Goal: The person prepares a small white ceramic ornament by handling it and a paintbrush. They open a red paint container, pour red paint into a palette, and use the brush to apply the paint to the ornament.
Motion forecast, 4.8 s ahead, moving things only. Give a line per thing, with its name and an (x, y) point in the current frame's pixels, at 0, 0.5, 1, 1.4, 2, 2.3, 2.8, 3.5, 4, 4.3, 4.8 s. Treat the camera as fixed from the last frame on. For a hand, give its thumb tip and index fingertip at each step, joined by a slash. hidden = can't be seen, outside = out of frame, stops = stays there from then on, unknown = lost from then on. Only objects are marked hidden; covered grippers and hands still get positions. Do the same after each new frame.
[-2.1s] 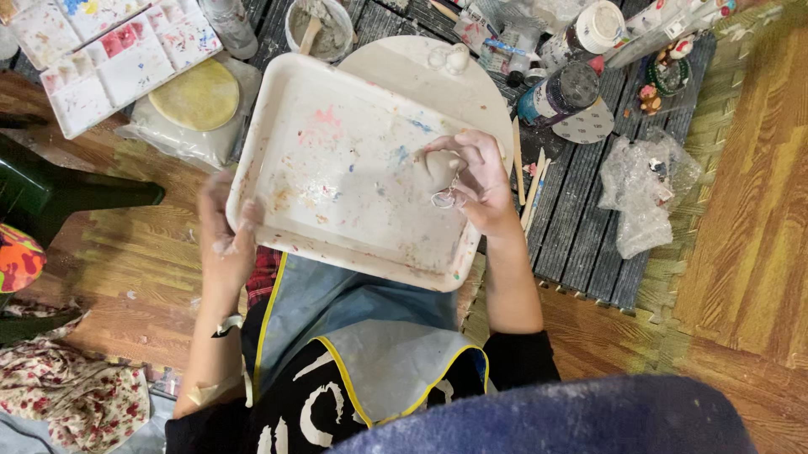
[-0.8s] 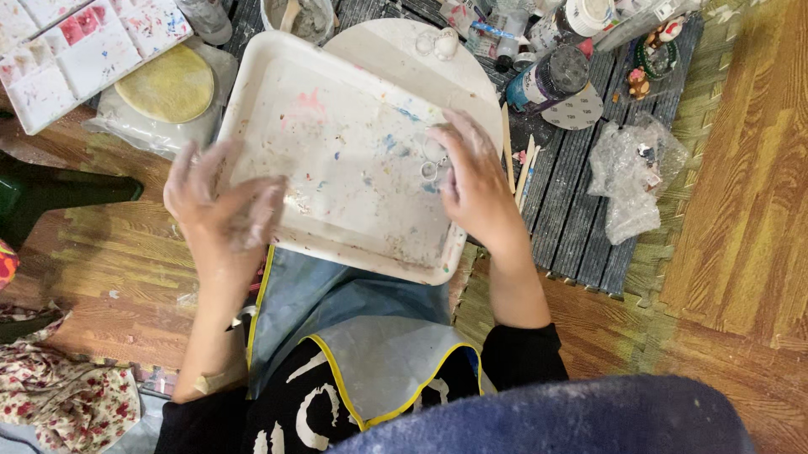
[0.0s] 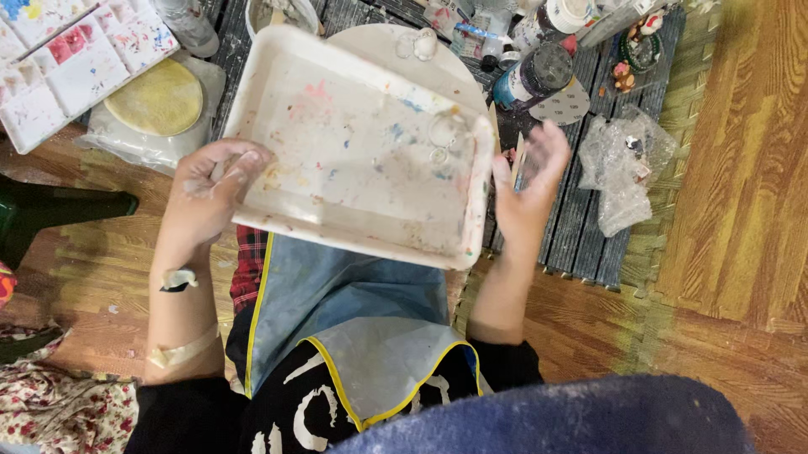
white paint-stained plastic tray: (362, 146) (499, 153) (466, 197) (403, 192) (393, 173) stops
blue-handled paintbrush: hidden (359, 145) (323, 129) (254, 108) (250, 119) stops
left hand: (253, 159)/(264, 157) (343, 131)/(349, 124) (313, 164)/(311, 165) (253, 137)/(251, 134) (257, 161)/(254, 155) (433, 252)/(442, 239) (407, 210)/(411, 191) (395, 104)/(393, 98) (476, 186)/(489, 177) (390, 149)/(403, 140) (392, 129)/(382, 123)
right hand: (493, 155)/(534, 129) (574, 236)/(607, 197) (550, 249)/(572, 208) (501, 214)/(518, 175) (512, 193)/(522, 179) (432, 251)/(442, 229) (630, 210)/(620, 214) (569, 177)/(576, 169) (481, 186)/(500, 169) (542, 182)/(542, 180) (595, 161)/(626, 141)

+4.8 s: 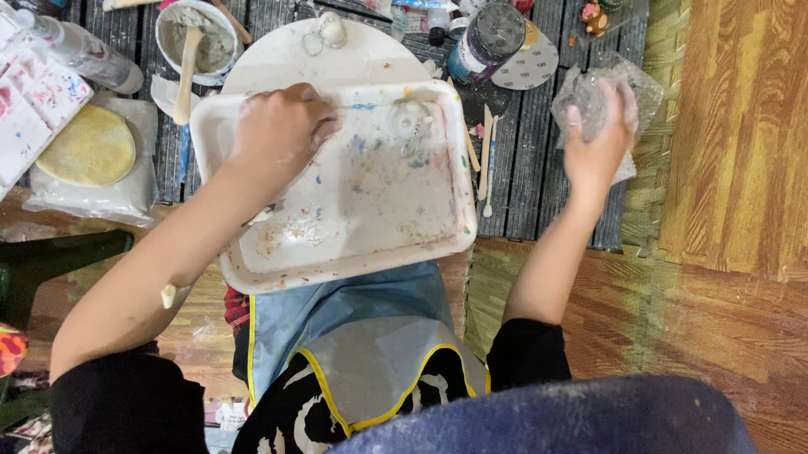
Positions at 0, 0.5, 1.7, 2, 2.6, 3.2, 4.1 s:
left hand: (334, 126)/(325, 121) (327, 138)/(326, 131) (311, 146)/(307, 118) (321, 159)/(326, 129) (320, 134)/(326, 130) (311, 137)/(322, 122) (323, 136)/(319, 130)
right hand: (573, 111)/(604, 82) (474, 140)/(481, 118) (619, 109)/(617, 102) (565, 122)/(585, 94) (443, 164)/(445, 145) (440, 165)/(443, 143) (433, 167)/(437, 144)

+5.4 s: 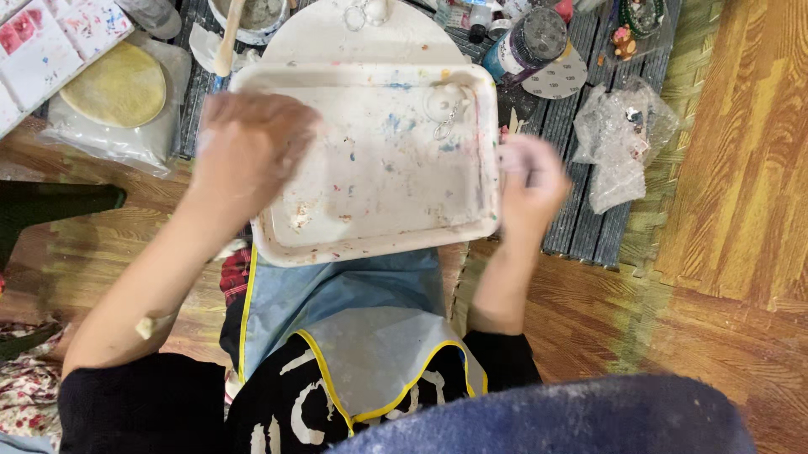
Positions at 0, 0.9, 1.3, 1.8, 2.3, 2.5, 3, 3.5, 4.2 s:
white paint-stained plastic tray: (369, 161) (369, 161) (355, 146) (327, 141) (335, 149) (356, 160) (315, 167) stops
small round white ceramic ornament with key ring: (375, 10) (375, 10) (375, 10) (375, 10) (447, 80) (428, 143) (389, 194) (367, 200) (357, 196)
left hand: (311, 138)/(315, 123) (336, 159)/(334, 126) (312, 183)/(292, 171) (317, 242)/(310, 219) (332, 250)/(322, 222) (339, 248)/(332, 221) (365, 210)/(353, 172) (337, 205)/(328, 148) (352, 206)/(323, 172)
right hand: (512, 145)/(507, 139) (625, 109)/(625, 105) (481, 155)/(478, 166) (450, 74)/(459, 26) (448, 98)/(460, 56) (427, 166)/(447, 112) (392, 212)/(404, 163) (385, 204)/(374, 165) (381, 194)/(391, 159)

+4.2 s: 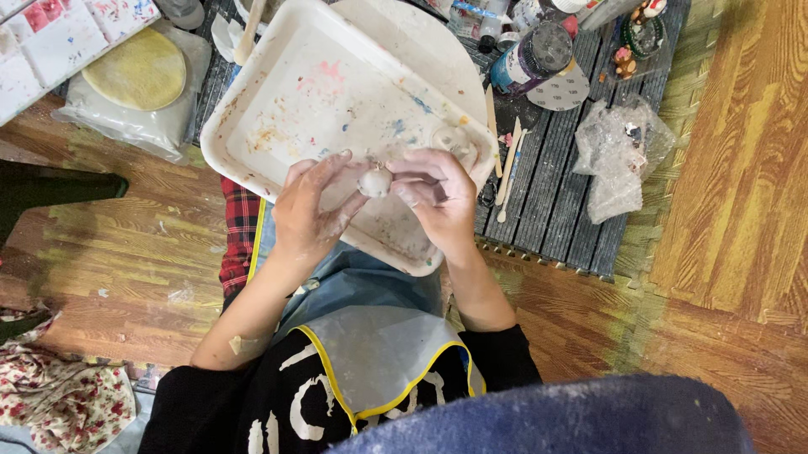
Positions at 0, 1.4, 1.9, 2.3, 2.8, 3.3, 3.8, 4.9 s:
small round white ceramic ornament with key ring: (375, 183) (384, 179) (380, 175) (391, 170) (378, 158) (365, 147) (399, 145) (399, 145)
left hand: (367, 194)/(345, 157) (373, 200)/(370, 158) (351, 173)/(348, 146) (365, 189)/(368, 157) (354, 160)/(368, 136) (364, 166)/(367, 143) (371, 202)/(372, 188) outside
right hand: (395, 185)/(407, 152) (401, 183)/(375, 174) (389, 190)/(383, 158) (391, 186)/(402, 168) (391, 189)/(401, 167) (392, 183)/(400, 169) (456, 183)/(454, 184) (154, 60)/(134, 35)

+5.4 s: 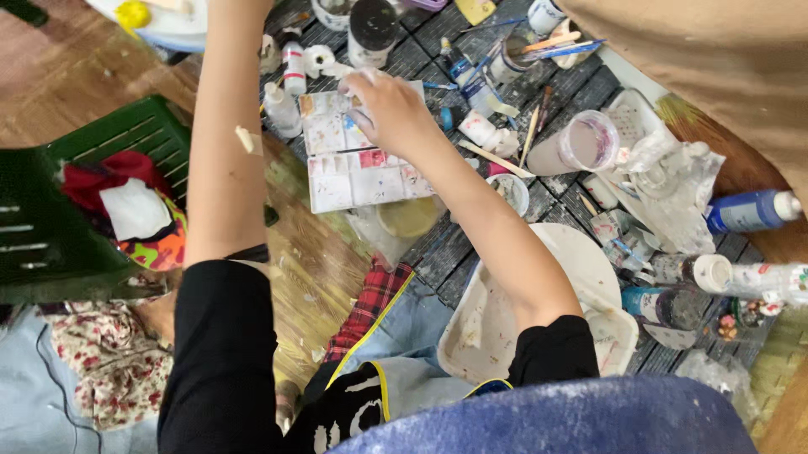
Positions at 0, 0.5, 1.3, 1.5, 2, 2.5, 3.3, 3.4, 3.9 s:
red paint bottle with white cap: hidden (373, 19) (539, 286) (537, 288) (558, 304) (638, 356) (641, 357) stops
white folding paint palette: (369, 148) (369, 148) (369, 148) (369, 148) (369, 148) (369, 148) (347, 84) (348, 86) (407, 132)
right hand: (350, 112)/(347, 88) (393, 70)/(421, 15) (566, 272)/(562, 258) (559, 280)/(557, 267) (561, 320)/(597, 290) (632, 350)/(679, 356) (637, 348)/(681, 358) (641, 347)/(687, 357) (511, 303)/(528, 272)

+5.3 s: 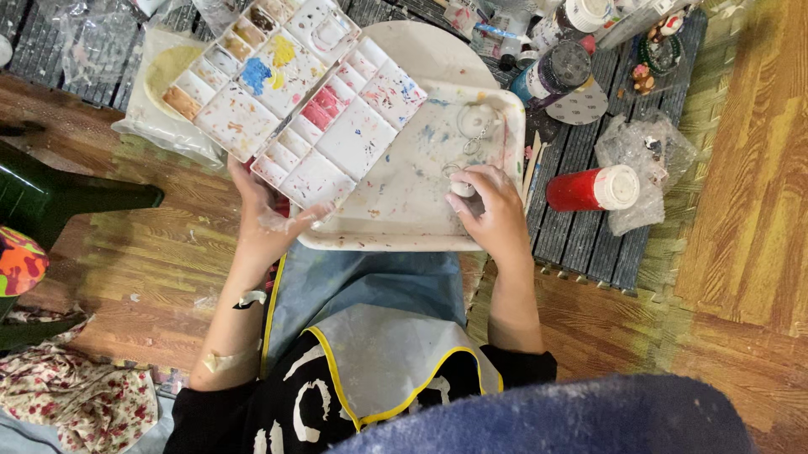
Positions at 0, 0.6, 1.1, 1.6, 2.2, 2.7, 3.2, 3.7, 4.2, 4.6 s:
small round white ceramic ornament with key ring: (463, 187) (466, 187) (490, 193) (494, 205) stops
red paint bottle with white cap: (591, 189) (591, 189) (591, 189) (589, 188) (544, 275) (381, 259) (327, 259) (313, 234) (235, 186) (276, 178)
white folding paint palette: (297, 107) (336, 117) (345, 114) (343, 112) (353, 147) stops
left hand: (321, 201)/(247, 139) (314, 193)/(284, 152) (306, 177)/(287, 128) (303, 181)/(276, 131) (409, 286)/(366, 212) (380, 287)/(364, 220) (322, 296)/(326, 228) (290, 286)/(316, 229) (270, 235)/(247, 173) (317, 186)/(275, 157)
right hand: (448, 197)/(457, 177) (451, 197)/(459, 177) (465, 200)/(482, 179) (591, 183)/(637, 169) (533, 295)/(594, 271) (384, 283)/(386, 223) (374, 266)/(343, 260) (358, 235)/(347, 266) (329, 142)/(314, 121) (285, 145)/(259, 104)

